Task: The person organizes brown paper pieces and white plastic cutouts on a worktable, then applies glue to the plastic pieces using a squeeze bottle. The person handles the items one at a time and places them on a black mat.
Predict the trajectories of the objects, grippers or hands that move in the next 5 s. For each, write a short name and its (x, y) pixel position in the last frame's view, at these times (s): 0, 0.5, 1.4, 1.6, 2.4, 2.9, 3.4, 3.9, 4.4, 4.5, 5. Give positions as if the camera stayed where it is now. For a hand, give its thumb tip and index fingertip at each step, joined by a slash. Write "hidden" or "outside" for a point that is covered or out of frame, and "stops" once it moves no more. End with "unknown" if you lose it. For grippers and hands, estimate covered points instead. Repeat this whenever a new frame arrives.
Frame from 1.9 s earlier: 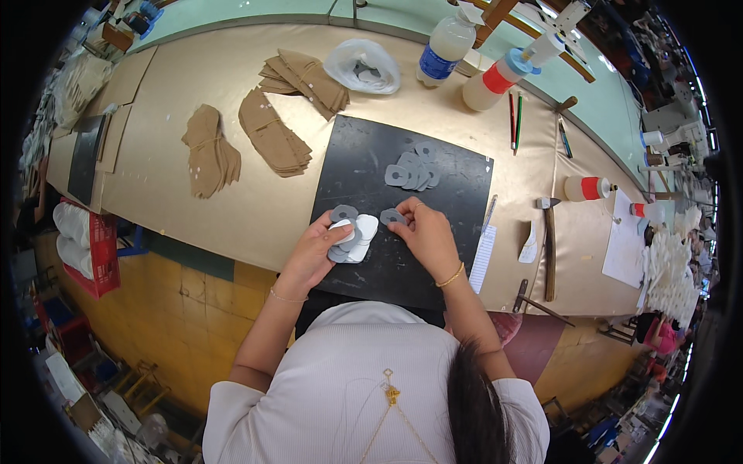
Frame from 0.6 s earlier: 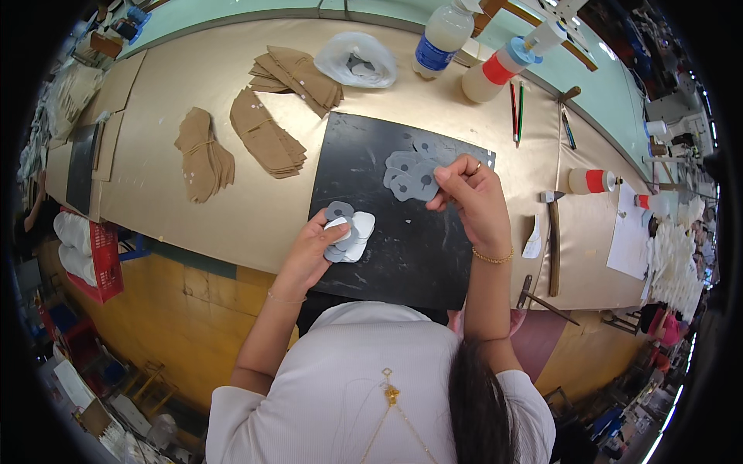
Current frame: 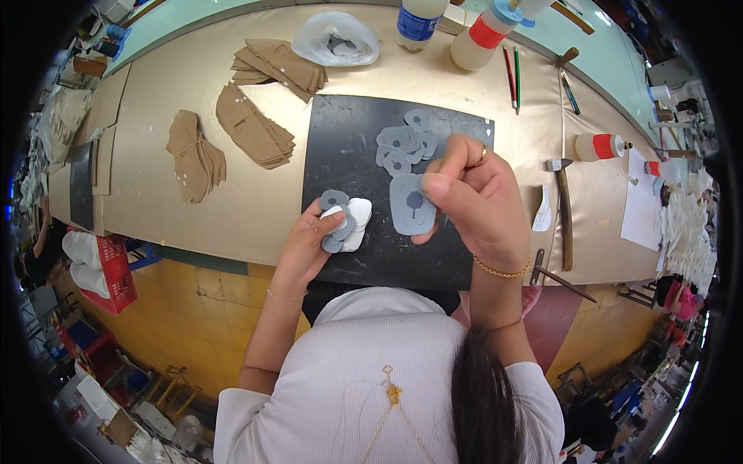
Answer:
bunch of grey and white plastic cutouts: (345, 223) (345, 223) (346, 223) (347, 224) (359, 239) (360, 238) (354, 237) (352, 242) (352, 243) (351, 245) (358, 267)
grey plastic cutout: (413, 204) (389, 195) (371, 183) (372, 179) (394, 154) hidden hidden hidden hidden hidden hidden
grey plastic cutout: hidden hidden hidden hidden (352, 209) (385, 180) (383, 160) (383, 160) hidden hidden hidden
grey plastic cutout: hidden hidden hidden hidden hidden hidden (370, 221) (384, 211) (385, 163) (387, 158) (384, 164)
grey plastic cutout with white back: hidden hidden hidden hidden hidden hidden hidden hidden (338, 206) (338, 207) (363, 222)
left hand: (340, 211)/(344, 199) (340, 211)/(343, 200) (338, 213)/(345, 196) (341, 212)/(346, 197) (364, 231)/(364, 212) (360, 230)/(365, 212) (352, 223)/(360, 206) (354, 225)/(364, 206) (354, 225)/(365, 214) (354, 228)/(365, 217) (365, 255)/(378, 250)
right hand: (427, 180)/(435, 181) (385, 193)/(398, 178) (403, 170)/(367, 151) (404, 166)/(367, 147) (359, 211)/(366, 193) (391, 167)/(394, 169) (381, 229)/(366, 211) (387, 206)/(388, 203) (387, 163)/(408, 176) (387, 159)/(414, 169) (394, 187)/(396, 180)

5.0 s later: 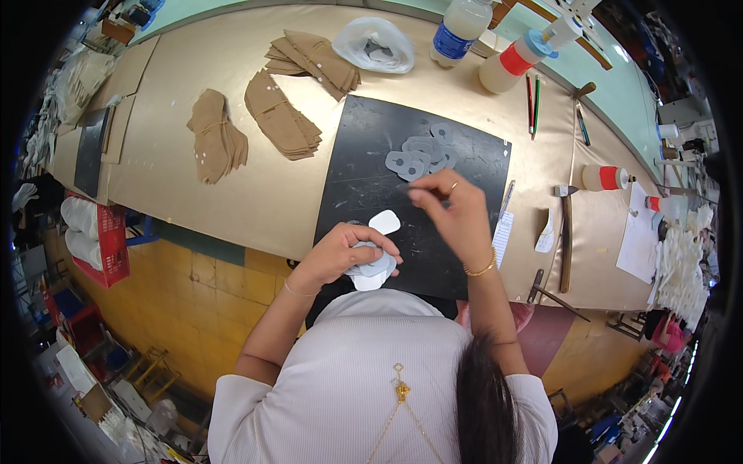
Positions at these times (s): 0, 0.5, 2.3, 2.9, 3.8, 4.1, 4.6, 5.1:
bunch of grey and white plastic cutouts: (370, 266) (350, 256) (372, 234) (377, 231) (367, 230) (367, 232) (386, 233) (374, 238)
grey plastic cutout with white back: (384, 222) (374, 226) (420, 181) (420, 181) hidden hidden hidden hidden
grey plastic cutout: hidden hidden hidden (402, 206) (415, 185) (411, 177) hidden hidden
grey plastic cutout: hidden hidden hidden hidden hidden hidden (398, 201) (389, 216)
left hand: (378, 255)/(392, 252) (355, 233)/(367, 231) (372, 223)/(373, 194) (375, 216)/(382, 193) (374, 220)/(372, 189) (377, 219)/(375, 200) (392, 227)/(392, 206) (376, 215)/(379, 201)
right hand: (416, 192)/(418, 186) (385, 241)/(377, 221) (414, 200)/(416, 179) (416, 212)/(415, 202) (420, 200)/(431, 188) (409, 194)/(423, 170) (412, 201)/(414, 201) (395, 228)/(394, 212)

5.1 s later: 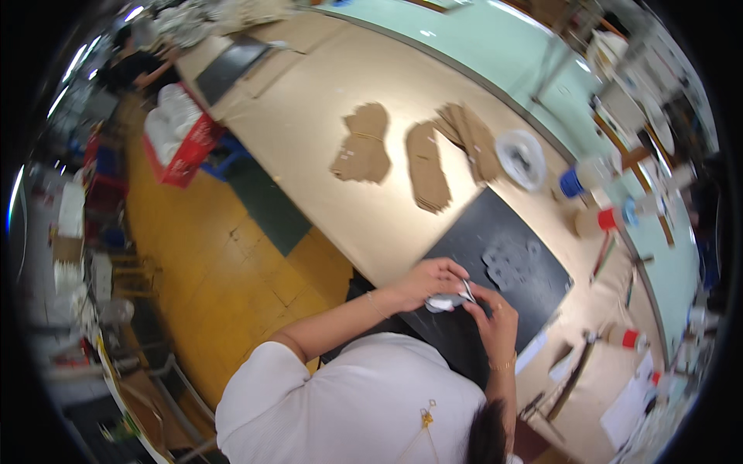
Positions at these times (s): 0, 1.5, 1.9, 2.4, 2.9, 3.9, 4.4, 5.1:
bunch of grey and white plastic cutouts: (446, 302) (449, 291) (447, 290) (445, 289) (451, 294) (445, 269) hidden hidden
translucent plastic bag: (521, 159) (521, 159) (521, 159) (521, 159) (521, 159) (523, 155) (525, 163) (529, 176)
grey plastic cutout: (469, 291) (498, 268) (498, 268) (498, 268) hidden hidden hidden hidden
grey plastic cutout with white back: hidden (458, 295) (467, 298) (483, 281) hidden hidden hidden hidden
left hand: (459, 286)/(464, 276) (456, 285)/(461, 259) (457, 287)/(461, 255) (453, 277)/(456, 251) (459, 299)/(462, 242) (446, 255)/(458, 252) (516, 170)/(506, 155) (510, 174)/(505, 167)
right hand: (468, 302)/(474, 290) (467, 302)/(481, 280) (476, 305)/(480, 298) (490, 285)/(498, 278) (461, 291)/(468, 279) (510, 161)/(521, 153) (516, 177)/(522, 162) (523, 185)/(528, 180)

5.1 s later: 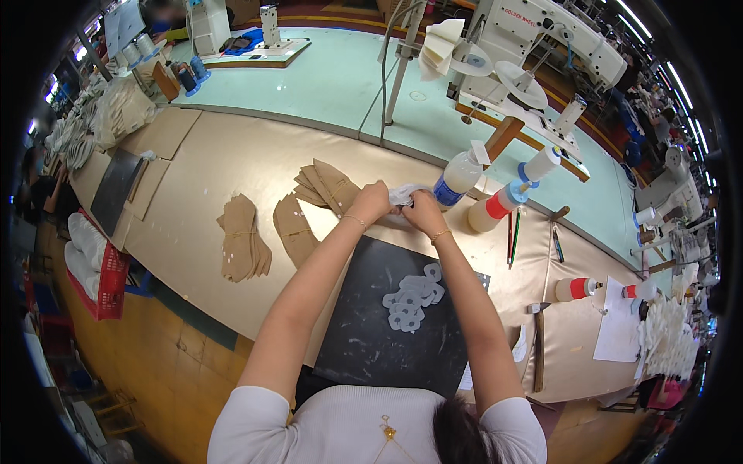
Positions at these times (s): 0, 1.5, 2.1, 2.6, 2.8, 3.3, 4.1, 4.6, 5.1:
translucent plastic bag: (404, 200) (414, 220) (449, 223) (445, 211) (451, 213) (466, 217) (459, 217) stops
second bunch of grey and white plastic cutouts: hidden (451, 220) (469, 247) (451, 218) (450, 232) (487, 276) (389, 327) (385, 331) (387, 334)
left hand: (386, 205)/(379, 200) (389, 206)/(394, 198) (429, 216)/(425, 209) (427, 225)/(438, 209) (430, 226)/(447, 214) (458, 226)/(463, 212) (370, 295)/(406, 299) (365, 303)/(398, 307) (387, 319)/(401, 308)
right hand: (404, 209)/(408, 200) (441, 220)/(445, 209) (464, 242)/(469, 234) (442, 216)/(449, 207) (446, 232)/(454, 226) (483, 270)/(483, 261) (391, 336)/(414, 303) (402, 337)/(410, 327) (406, 340)/(407, 321)

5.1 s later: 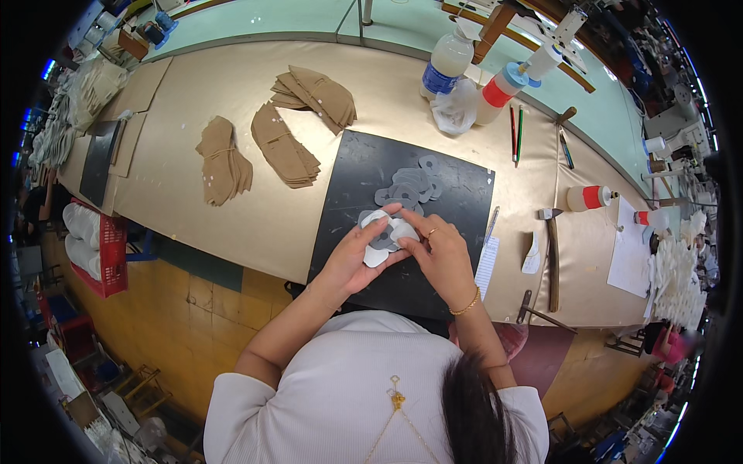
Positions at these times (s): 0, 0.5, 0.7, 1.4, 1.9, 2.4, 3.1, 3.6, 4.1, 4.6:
second bunch of grey and white plastic cutouts: (383, 237) (379, 244) (379, 245) (370, 243) (364, 241) (367, 243) (363, 247) (378, 243) (374, 246) (352, 244)
grey plastic cutout with white back: hidden hidden hidden hidden (383, 235) (397, 225) (415, 226) (417, 229) (422, 221) hidden
left hand: (382, 218)/(398, 207) (382, 228)/(397, 217) (383, 229)/(397, 219) (378, 236)/(385, 223) (370, 232)/(377, 221) (366, 226)/(382, 222) (363, 231)/(376, 226) (380, 228)/(394, 224) (376, 232)/(389, 227) (354, 229)/(367, 225)
right hand: (405, 242)/(405, 219) (402, 247)/(403, 229) (403, 248)/(404, 234) (411, 231)/(414, 223) (387, 244)/(393, 220) (403, 233)/(409, 226) (417, 237)/(424, 231) (413, 236)/(430, 222) (413, 225)/(425, 210) (492, 238)/(499, 231)

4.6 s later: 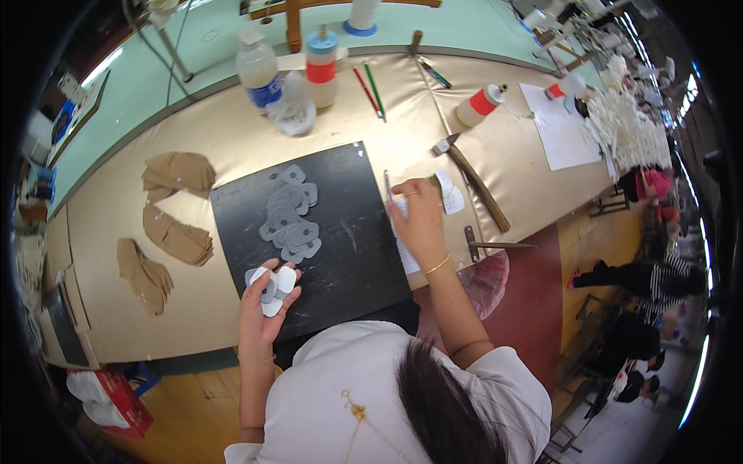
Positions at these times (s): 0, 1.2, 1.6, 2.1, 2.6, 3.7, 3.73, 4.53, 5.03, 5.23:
grey plastic cutout with white back: hidden hidden (293, 273) (309, 252) (302, 234) hidden hidden hidden hidden hidden
grey plastic cutout: hidden hidden hidden (248, 313) (248, 309) (284, 264) (290, 257) (271, 256) stops
small white paper scrap: (449, 194) (409, 168) (394, 178) stops
left hand: (264, 273)/(274, 262) (253, 264)/(285, 257) (253, 270)/(277, 260) (268, 271)/(285, 258) (267, 267)/(283, 251) (252, 274)/(271, 262) (249, 276)/(269, 264) (269, 275)/(280, 263) stops
right hand: (395, 204)/(398, 194) (416, 161)/(426, 145) (304, 266)/(296, 245) (310, 260)/(310, 246) (296, 294)/(291, 276) (315, 255)/(313, 238) (320, 247)/(319, 229) (296, 276)/(293, 256) (306, 260)/(302, 242) (310, 261)/(308, 247)

